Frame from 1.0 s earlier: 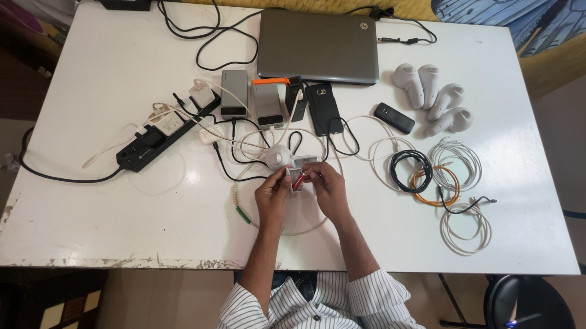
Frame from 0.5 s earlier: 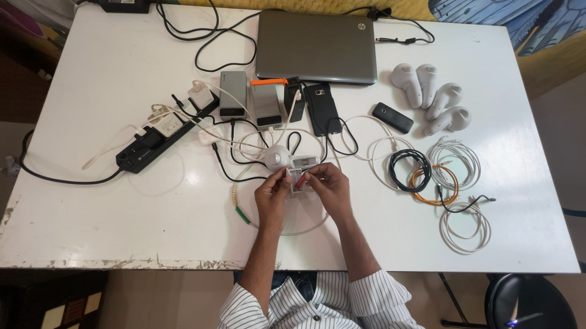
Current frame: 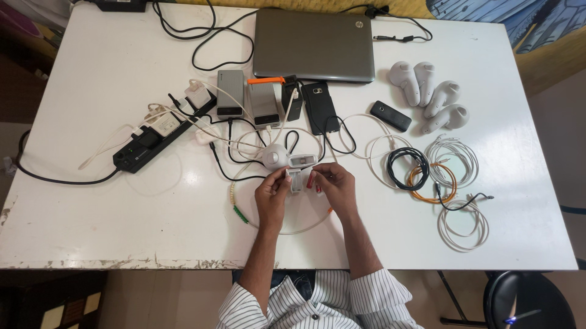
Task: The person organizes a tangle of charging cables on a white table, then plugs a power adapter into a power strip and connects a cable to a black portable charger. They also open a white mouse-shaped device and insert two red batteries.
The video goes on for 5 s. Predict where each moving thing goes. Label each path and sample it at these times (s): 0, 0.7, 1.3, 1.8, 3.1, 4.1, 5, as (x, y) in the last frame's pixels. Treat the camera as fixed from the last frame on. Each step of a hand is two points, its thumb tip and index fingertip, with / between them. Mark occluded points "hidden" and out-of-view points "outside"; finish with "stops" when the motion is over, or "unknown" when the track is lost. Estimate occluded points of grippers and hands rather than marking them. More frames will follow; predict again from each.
white mouse-shaped controller: (404, 80) (404, 80) (404, 80) (404, 80) (393, 70) (355, 128) (289, 162)
left hand: (289, 178)/(288, 167) (285, 178)/(285, 165) (321, 158)/(329, 145) (354, 134)/(357, 121) (360, 73)/(357, 78) (339, 129)/(343, 123) (287, 171)/(274, 161)
right hand: (314, 174)/(315, 169) (335, 169)/(333, 167) (380, 155)/(376, 148) (403, 141)/(403, 132) (389, 90)/(394, 93) (366, 153)/(372, 140) (319, 162)/(321, 152)

